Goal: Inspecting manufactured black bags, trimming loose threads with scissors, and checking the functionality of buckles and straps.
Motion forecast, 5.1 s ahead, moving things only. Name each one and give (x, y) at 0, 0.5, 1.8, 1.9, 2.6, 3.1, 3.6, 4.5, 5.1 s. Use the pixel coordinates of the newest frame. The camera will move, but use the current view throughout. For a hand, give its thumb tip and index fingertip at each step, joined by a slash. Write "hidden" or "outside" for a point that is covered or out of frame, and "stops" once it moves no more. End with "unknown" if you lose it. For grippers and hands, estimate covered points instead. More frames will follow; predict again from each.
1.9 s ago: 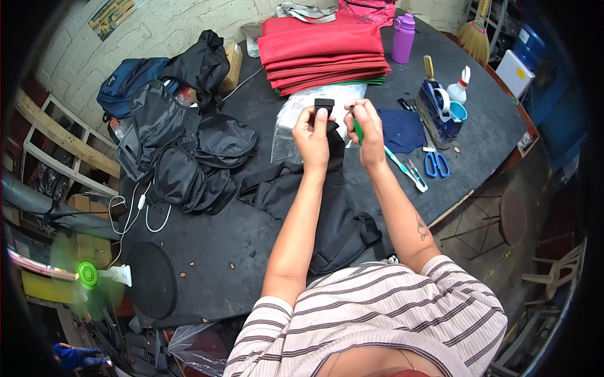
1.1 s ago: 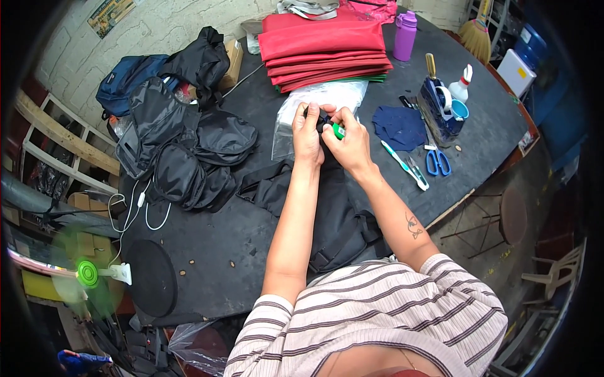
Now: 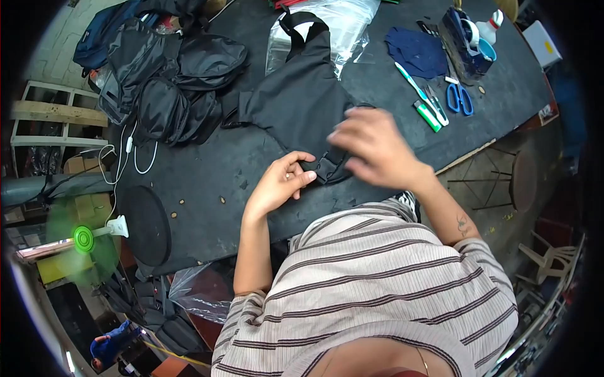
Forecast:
black sling bag: (302, 102) (305, 105) (307, 88) (307, 87) (303, 85) (302, 83) (297, 81) (303, 92) (301, 81)
left hand: (314, 173)/(314, 165) (327, 169)/(329, 172) (322, 149)/(318, 137) (325, 152)/(321, 138) (334, 143)/(335, 143) (334, 144)/(335, 143) (335, 141)/(337, 140) (277, 139)/(287, 134) (361, 87)/(363, 90)
right hand: (360, 158)/(345, 136) (345, 182)/(333, 169) (465, 17)/(462, 18) (430, 34)/(424, 26) (347, 150)/(344, 130) (345, 147)/(341, 129) (334, 162)/(331, 109) (377, 109)/(407, 89) (420, 113)/(427, 103)

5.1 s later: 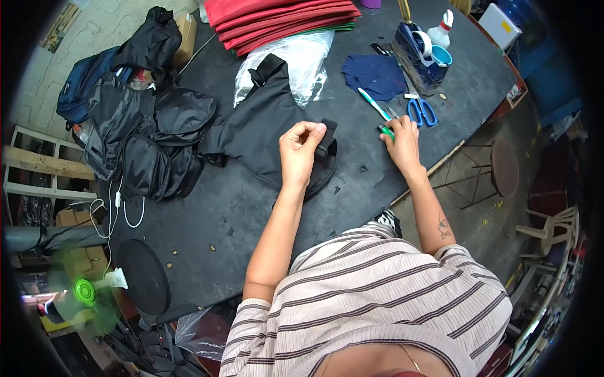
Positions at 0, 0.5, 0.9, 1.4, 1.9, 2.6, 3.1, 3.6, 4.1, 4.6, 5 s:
black sling bag: (264, 132) (258, 132) (258, 130) (258, 132) (263, 127) (257, 127) (257, 129) (270, 138) (208, 182) (176, 252) (174, 256)
green lighter: (387, 133) (367, 158) (344, 135) (336, 144) (356, 119) (332, 143) (333, 148) (372, 127) stops
left hand: (320, 127)/(322, 130) (304, 120)/(305, 132) (304, 121)/(305, 133) (306, 124)/(306, 136) (339, 140)/(319, 130) (295, 123)/(303, 132) (299, 126)/(304, 135) (250, 159)/(231, 164) (193, 212)/(157, 221) (168, 265)/(147, 270) (204, 186)/(154, 175)
right hand: (383, 136)/(389, 125) (369, 155)/(369, 141) (343, 141)/(351, 134) (326, 140)/(331, 134) (337, 122)/(340, 126) (321, 144)/(329, 135) (322, 147)/(330, 140) (364, 124)/(375, 116) (363, 125)/(365, 120) (203, 115)/(216, 126) (188, 92)/(196, 89)

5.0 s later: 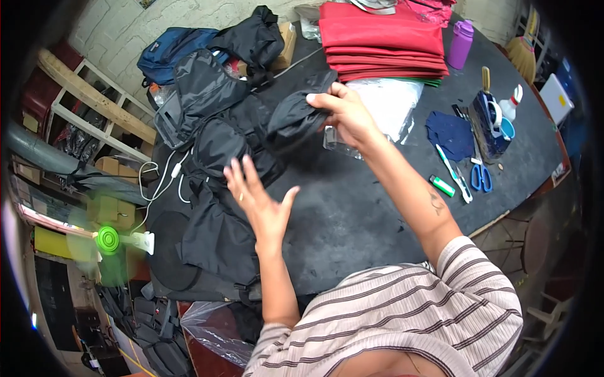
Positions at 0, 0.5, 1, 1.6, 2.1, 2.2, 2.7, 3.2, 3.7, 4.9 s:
black sling bag: (294, 123) (355, 157) (354, 161) (357, 159) (359, 151) (354, 149) (351, 146) (351, 145) (347, 147) (352, 148)
blue-handled scissors: (479, 171) (479, 171) (481, 170) (457, 203) (430, 197) (425, 205) (424, 210) (421, 213) (433, 208) (428, 213)
left hand: (292, 187)/(250, 159) (322, 129)/(302, 115) (357, 224)/(360, 224) (401, 204)/(396, 188) (398, 196)/(394, 180) (396, 189)/(391, 172) (395, 182)/(388, 166) (395, 185)/(389, 168) (386, 178)/(390, 174) (380, 178)/(389, 179)
right hand: (311, 99)/(316, 98) (471, 167)/(474, 164) (479, 182)/(487, 179) (445, 220)/(450, 212) (424, 210)/(416, 212) (427, 225)/(413, 226) (419, 233)/(415, 231) (409, 230)/(414, 235) (439, 232)/(431, 234) (434, 234)/(443, 227)

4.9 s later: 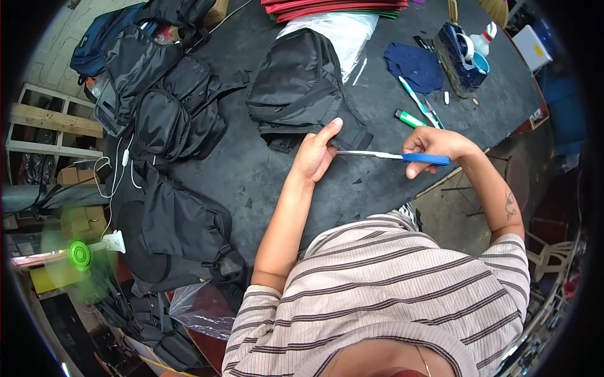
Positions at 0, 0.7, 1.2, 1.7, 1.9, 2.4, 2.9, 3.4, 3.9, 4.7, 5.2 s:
black sling bag: (298, 90) (301, 90) (322, 93) (296, 88) (269, 101) (302, 96) (300, 92) (299, 93) (300, 96) (296, 95) (295, 96)
blue-handled scissors: (398, 156) (374, 95) (399, 84) (427, 50) (405, 56) (397, 142) (397, 159) (396, 157) (412, 150) (405, 148) (397, 149)
left hand: (336, 119)/(347, 119) (355, 144)/(355, 131) (270, 106)/(276, 99) (245, 117)/(240, 99) (263, 116)/(262, 116) (354, 126)/(351, 117) (373, 121)/(349, 104) (374, 122)/(352, 107) (351, 135)/(349, 120) (348, 140)/(335, 115) (349, 141)/(338, 119)
right hand: (409, 178)/(419, 170) (363, 127)/(366, 113) (393, 115)/(394, 104) (412, 68)/(405, 64) (389, 64)/(387, 70) (394, 151)/(388, 159) (391, 175)/(390, 174) (387, 171)/(389, 172) (422, 164)/(412, 176) (415, 157)/(421, 166) (409, 152)/(412, 169)

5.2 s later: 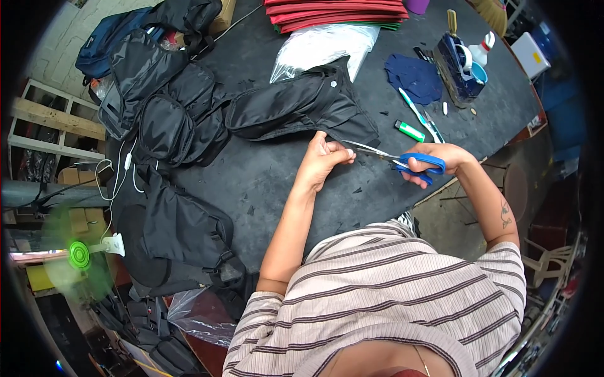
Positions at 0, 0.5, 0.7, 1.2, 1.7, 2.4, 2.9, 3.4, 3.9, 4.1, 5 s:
black sling bag: (298, 107) (296, 105) (296, 105) (297, 104) (295, 104) (295, 107) (290, 101) (290, 101) (290, 101) (278, 120) (319, 71)
blue-handled scissors: (396, 159) (400, 162) (400, 161) (398, 161) (392, 161) (392, 156) (446, 124) (445, 118) (456, 117) stops
left hand: (350, 151)/(339, 129) (346, 151)/(338, 130) (348, 150)/(338, 127) (343, 152)/(334, 130) (343, 152)/(332, 129) (343, 156)/(334, 144) (365, 374)/outside (415, 359)/(452, 362) (455, 291)/(474, 267) (350, 91)/(333, 89) (269, 107)/(269, 106)
right hand: (408, 162)/(411, 179) (414, 164)/(416, 184) (414, 166)/(416, 183) (407, 170)/(413, 179) (396, 174)/(405, 177) (398, 178)/(408, 172) (444, 130)/(459, 132) (447, 133)/(458, 130) (407, 135)/(412, 125) (403, 138)/(410, 130) (357, 168)/(364, 138)

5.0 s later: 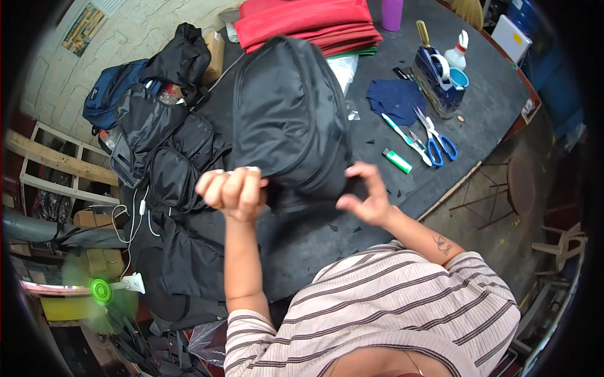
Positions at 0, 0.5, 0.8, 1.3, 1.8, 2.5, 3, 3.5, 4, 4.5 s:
black sling bag: (291, 123) (282, 145) (267, 157) (279, 157) (279, 156) (295, 169) (289, 171) stops
small thread snips: (418, 143) (418, 143) (414, 132) (327, 153) (327, 156) (363, 152) (354, 177) (351, 173) (366, 159) (356, 171)
left hand: (251, 165)/(250, 165) (285, 151)/(287, 148) (324, 149)/(320, 139) (309, 156)/(311, 145) (311, 159)/(311, 149) (350, 180)/(346, 180) (345, 182)/(343, 185) (343, 181)/(341, 185) (339, 164)/(340, 165) (335, 162)/(335, 163)
right hand: (341, 203)/(343, 175) (417, 143)/(422, 139) (420, 135)/(425, 131) (335, 159)/(338, 141) (332, 159)/(333, 145) (353, 160)/(359, 151) (360, 184)/(363, 172) (358, 179)/(362, 169) (361, 165)/(365, 153) (361, 174)/(363, 164)

